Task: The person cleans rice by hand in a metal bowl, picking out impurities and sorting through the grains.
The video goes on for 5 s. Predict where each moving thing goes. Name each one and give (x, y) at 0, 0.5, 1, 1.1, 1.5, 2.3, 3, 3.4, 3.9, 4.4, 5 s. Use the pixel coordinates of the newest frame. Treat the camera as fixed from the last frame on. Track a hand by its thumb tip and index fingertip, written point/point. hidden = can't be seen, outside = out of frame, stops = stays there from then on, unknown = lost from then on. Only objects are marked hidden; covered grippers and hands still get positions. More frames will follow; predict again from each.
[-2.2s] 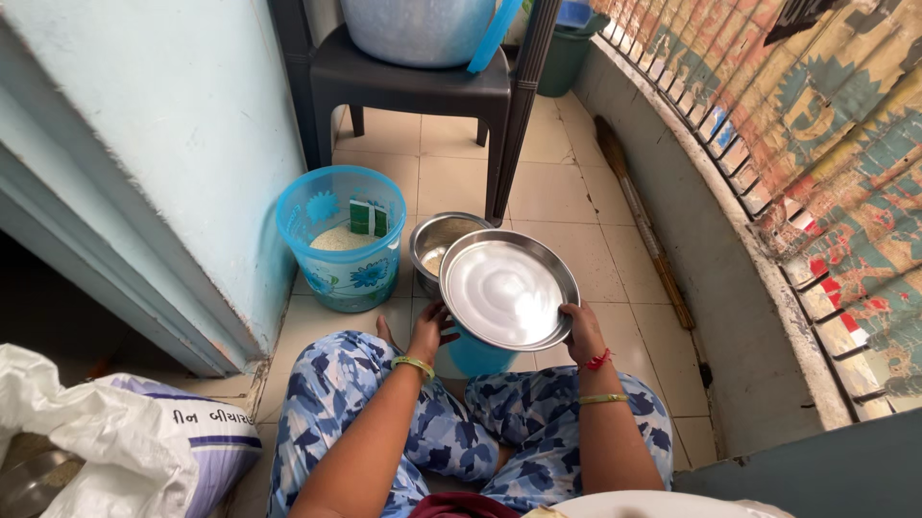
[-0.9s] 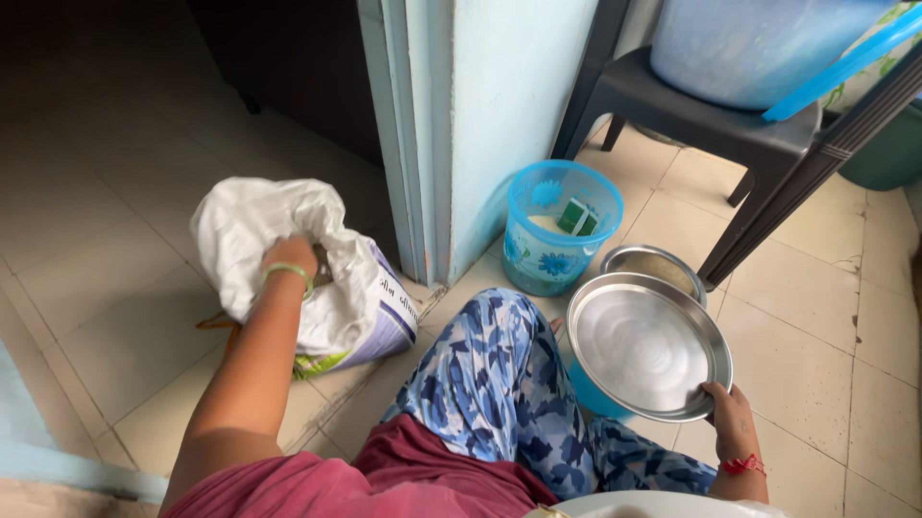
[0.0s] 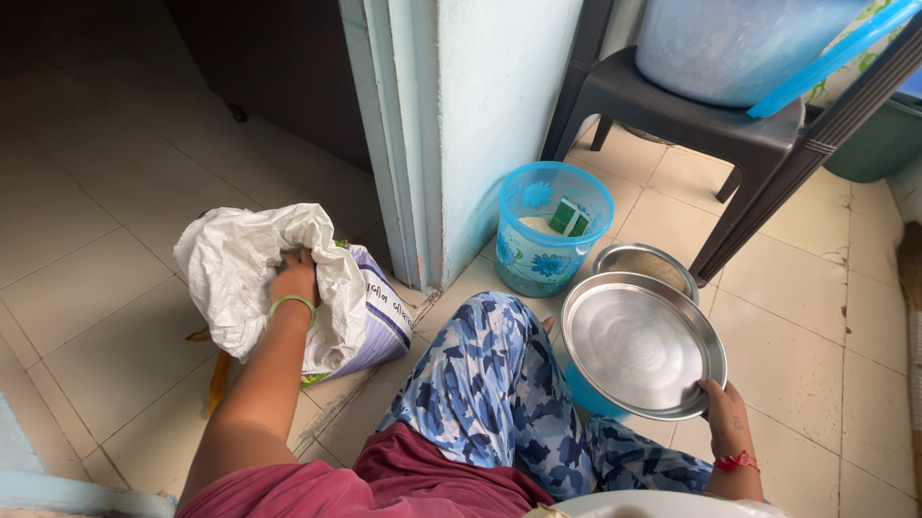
small steel cup: hidden hidden (294, 273) (292, 274) (287, 269) (552, 289) (640, 272) (463, 249) (313, 271) (286, 274) (303, 280)
left hand: (310, 272)/(305, 244) (326, 271)/(322, 254) (278, 260)/(268, 242) (279, 261)/(274, 250) (274, 275)/(268, 255) (532, 285)/(541, 272) (610, 268)/(649, 252) (438, 262)/(442, 223) (301, 283)/(289, 251) (278, 286)/(256, 259) (317, 290)/(284, 277)
right hand: (701, 368)/(691, 370) (702, 372)/(691, 375) (699, 379)/(689, 381) (699, 379)/(687, 382) (695, 377)/(686, 378) (698, 389)/(687, 389) (699, 396)/(688, 394) (699, 396)/(689, 396) (701, 397)/(693, 398) (691, 382)/(684, 387) (692, 379)/(685, 383)

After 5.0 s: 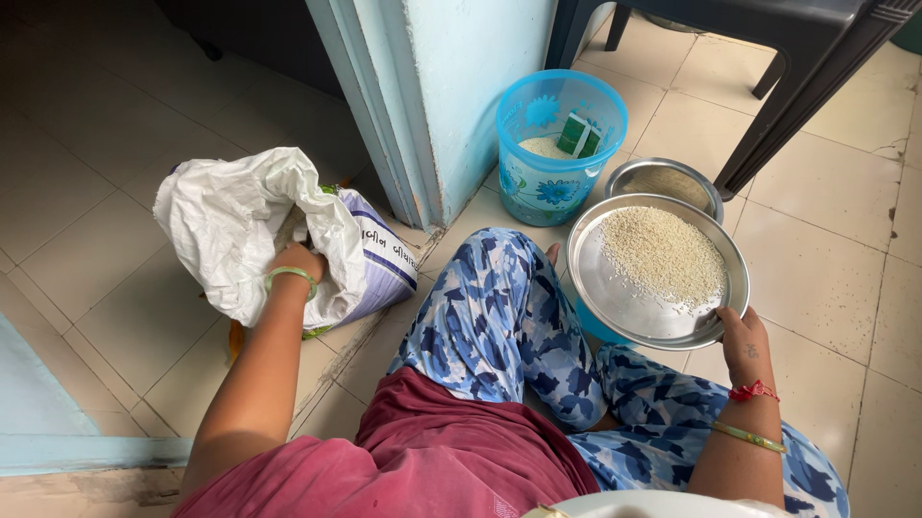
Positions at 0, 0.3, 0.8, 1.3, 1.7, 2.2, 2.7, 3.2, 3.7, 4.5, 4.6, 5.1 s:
round steel plate: (658, 269) (653, 268) (655, 251) (645, 256) (645, 255) (646, 262) (649, 260) (648, 251) (650, 253) (641, 260) stops
white and purple rice sack: (285, 245) (311, 249) (348, 300) (286, 297) (281, 299) (285, 284) (288, 310) (300, 304) (293, 306) (289, 306) (291, 308) (294, 321)
left hand: (322, 250)/(288, 241) (356, 259)/(348, 264) (409, 344)/(410, 341) (320, 245)/(315, 240) (322, 252)/(310, 252) (333, 228)/(321, 226) (334, 247)/(322, 243) (317, 297)/(311, 290) (302, 259)/(296, 250) (343, 234)/(329, 236) (340, 234)/(327, 238) (332, 230)/(323, 238)
right hand: (721, 300)/(715, 304) (715, 294)/(709, 298) (719, 283)/(710, 287) (707, 285)/(702, 292) (710, 289)/(706, 293) (711, 297)/(705, 302) (713, 294)/(708, 298) (707, 281)/(703, 290) (709, 286)/(705, 293) stops

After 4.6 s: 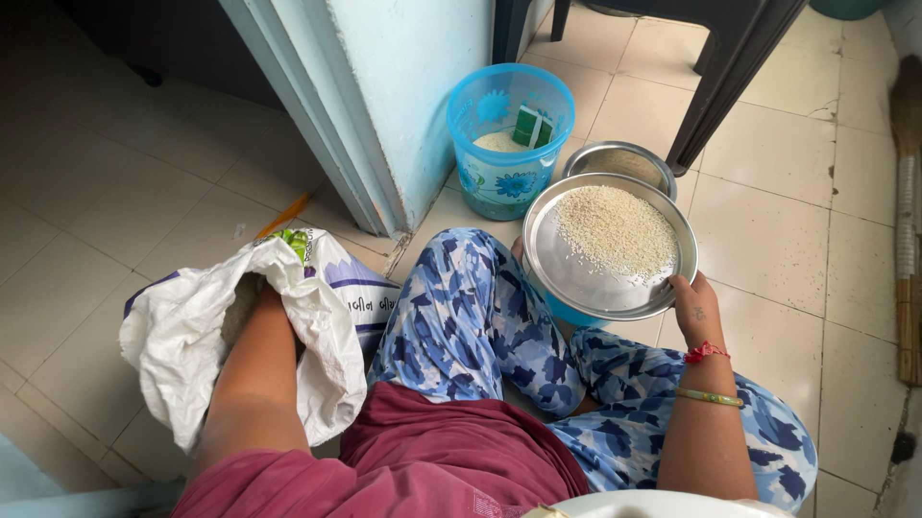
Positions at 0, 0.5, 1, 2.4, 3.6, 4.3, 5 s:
round steel plate: (609, 246) (612, 246) (613, 240) (601, 245) (646, 249) stops
small steel cup: hidden hidden hidden (521, 221) (548, 265) (544, 296) hidden
white and purple rice sack: (256, 334) (261, 347) (263, 332) (252, 328) (252, 328) (275, 307) (313, 309)
left hand: (301, 250)/(287, 254) (292, 247)/(284, 255) (269, 244)/(259, 246) (446, 194)/(463, 199) (327, 250)/(367, 227) (241, 299)/(236, 268) (339, 269)/(332, 265)
right hand: (674, 272)/(671, 275) (678, 270)/(671, 277) (673, 267)/(666, 273) (663, 274)/(657, 275) (749, 293)/(811, 245) (753, 442)/(861, 325) (774, 330)/(879, 263)

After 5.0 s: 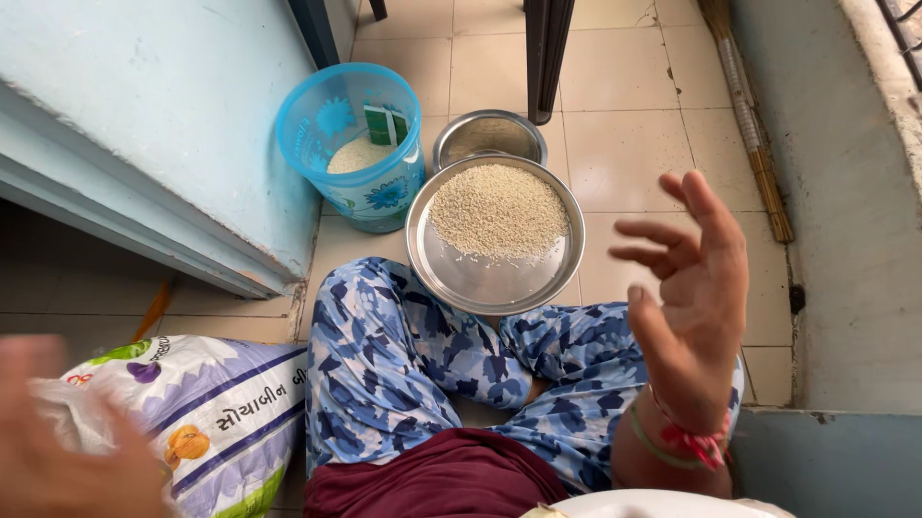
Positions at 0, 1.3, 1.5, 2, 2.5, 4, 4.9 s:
left hand: (203, 380)/(191, 381) (462, 180)/(465, 175) (467, 180)/(466, 182) (463, 180)/(466, 178) stops
right hand: (632, 285)/(694, 187) (574, 205)/(575, 187) (575, 202)/(575, 184) (540, 226)/(529, 216) (560, 240)/(544, 234) (558, 244)/(545, 245) (546, 252)/(534, 250)

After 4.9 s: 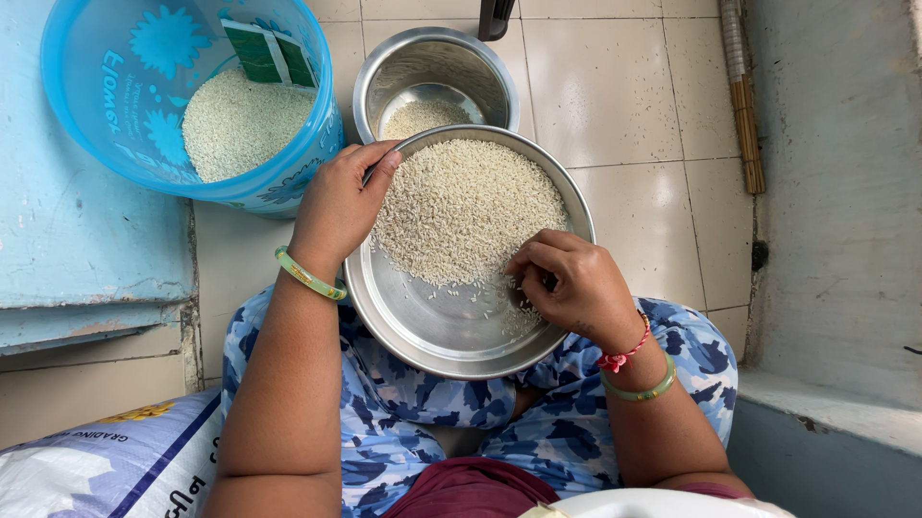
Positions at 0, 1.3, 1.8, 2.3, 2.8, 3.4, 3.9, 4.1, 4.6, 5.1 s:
right hand: (530, 272)/(515, 271) (543, 271)/(526, 268) (554, 271)/(536, 262) (524, 286)/(494, 271) (506, 300)/(476, 283) (529, 282)/(501, 264) (520, 284)/(510, 269) (496, 328)/(468, 320) (487, 337)/(435, 307) (527, 277)/(490, 250)

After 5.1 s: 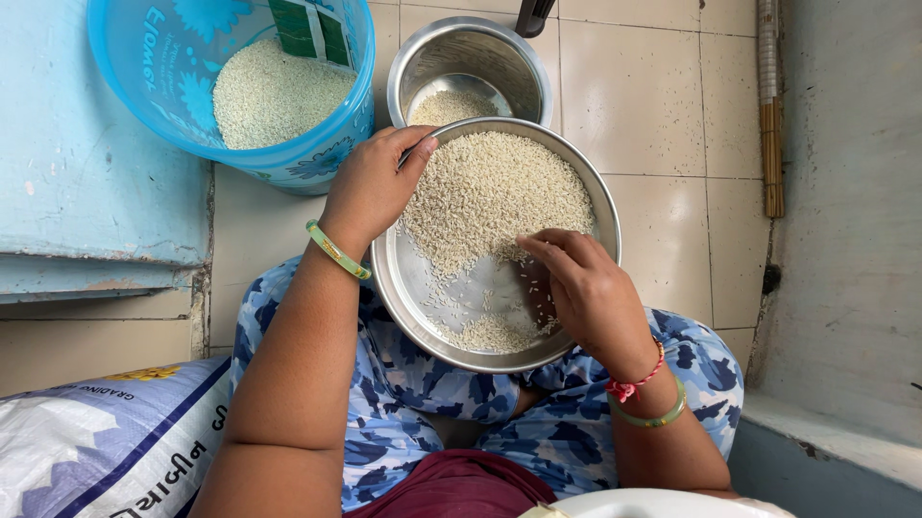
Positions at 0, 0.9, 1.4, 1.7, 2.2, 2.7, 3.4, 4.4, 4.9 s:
right hand: (555, 272)/(521, 241) (533, 267)/(529, 257) (542, 279)/(509, 249) (527, 318)/(488, 300) (569, 267)/(535, 249) (580, 247)/(567, 234) (523, 310)/(495, 290) (556, 264)/(527, 233) (591, 243)/(569, 201)

